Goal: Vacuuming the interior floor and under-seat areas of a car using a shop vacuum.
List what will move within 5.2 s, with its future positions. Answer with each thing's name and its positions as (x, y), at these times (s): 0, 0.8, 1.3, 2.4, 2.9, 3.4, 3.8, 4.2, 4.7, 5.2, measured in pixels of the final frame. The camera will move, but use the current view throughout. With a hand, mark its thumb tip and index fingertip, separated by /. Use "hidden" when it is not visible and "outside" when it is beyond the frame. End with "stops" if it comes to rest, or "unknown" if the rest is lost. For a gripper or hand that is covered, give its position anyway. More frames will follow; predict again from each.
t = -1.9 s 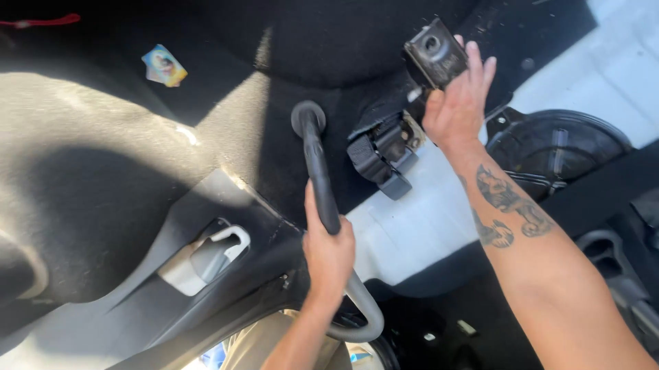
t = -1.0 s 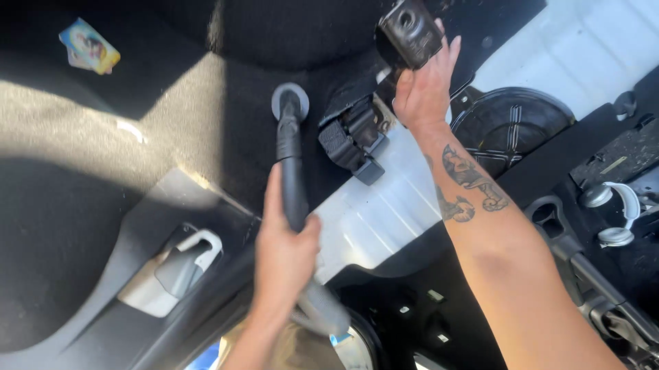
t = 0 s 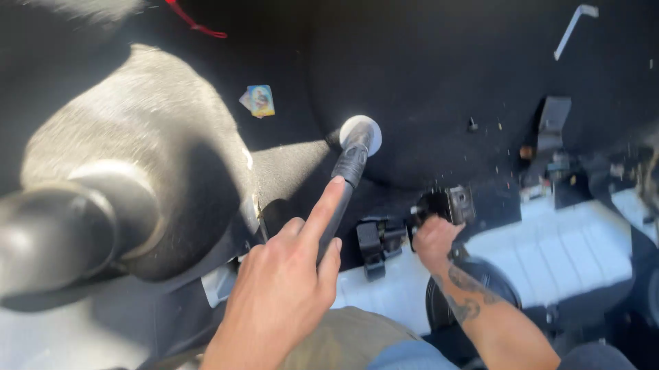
grey vacuum hose with black nozzle handle: (332, 216) (330, 249) (325, 233) (319, 274) (424, 310) (511, 291) (424, 300) (476, 313) (400, 352) (370, 346)
small bunch of colorful cards: (258, 101) (258, 101) (275, 97) (512, 225) (520, 212) (528, 201) (533, 193) stops
left hand: (339, 253)/(337, 174) (345, 256)/(322, 227) (342, 246)/(318, 219) (344, 280)/(305, 254) outside (194, 365)/(183, 349) outside outside outside (308, 368)/outside
right hand: (428, 220)/(428, 222) (304, 182)/(301, 160) (282, 112)/(273, 105) (504, 239)/(519, 221) (388, 228)/(374, 235) (508, 320)/(453, 289) (413, 354)/(383, 302) (490, 267)/(446, 230) (502, 340)/(427, 309) (406, 369)/(352, 316)

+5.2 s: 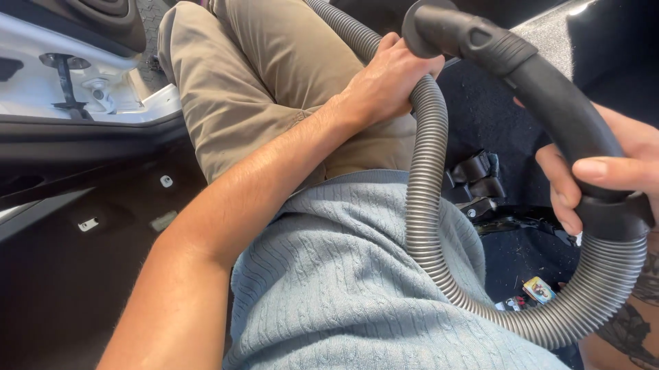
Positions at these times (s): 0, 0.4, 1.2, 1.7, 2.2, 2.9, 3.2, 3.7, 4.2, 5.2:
grey vacuum hose with black nozzle handle: (577, 128) (559, 108) outside (643, 75) outside outside outside outside outside outside
left hand: (424, 93)/(428, 81) (419, 106)/(427, 96) outside (627, 112)/(643, 72) outside outside outside outside outside outside
right hand: (574, 171)/(542, 116) (563, 143)/(534, 107) outside (651, 84)/outside (639, 113)/outside (649, 103)/outside (643, 105)/outside (642, 105)/outside (642, 106)/outside (647, 105)/outside

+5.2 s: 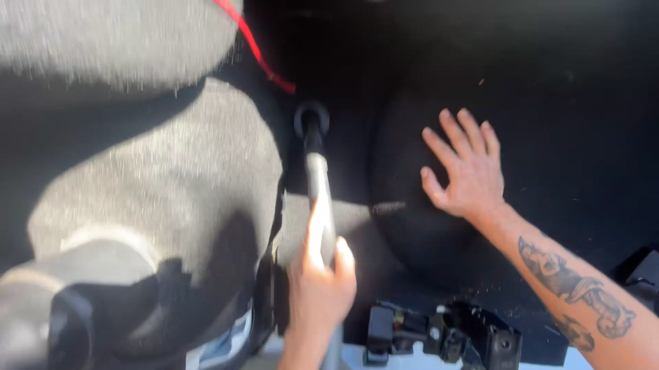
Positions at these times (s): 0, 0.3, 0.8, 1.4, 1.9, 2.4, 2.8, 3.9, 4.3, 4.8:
grey vacuum hose with black nozzle handle: (321, 211) (328, 129) (341, 169) (321, 126) (317, 134) (348, 195) (361, 191) (359, 163) (332, 173) (363, 169)
left hand: (336, 214)/(319, 176) (357, 150)/(339, 116) (366, 161)/(354, 141) (345, 128)/(330, 108) (346, 148)/(336, 132) (383, 210)/(375, 195) (387, 205)/(384, 191) (382, 184)/(379, 172) (355, 194)/(349, 173) (391, 177)/(388, 161)

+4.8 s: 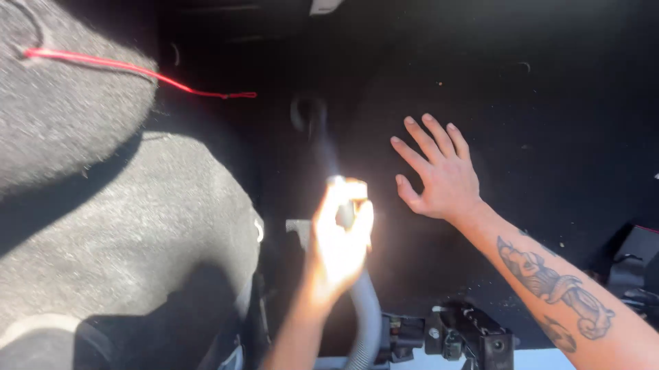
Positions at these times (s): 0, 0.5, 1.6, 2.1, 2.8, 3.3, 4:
grey vacuum hose with black nozzle handle: (338, 190) (367, 101) (432, 152) (455, 86) (479, 146) (496, 76) (445, 94)
left hand: (366, 196)/(362, 180) (389, 168)/(384, 144) (455, 180)/(452, 153) (475, 119)/(472, 85) (496, 182)/(495, 157) (516, 106)/(516, 78) (487, 91)/(481, 60)
right hand: (402, 175)/(397, 136) (407, 177)/(403, 138) (403, 186)/(403, 147) (405, 185)/(407, 148) (406, 174)/(404, 160) (405, 178)/(401, 155) (404, 205)/(408, 167)

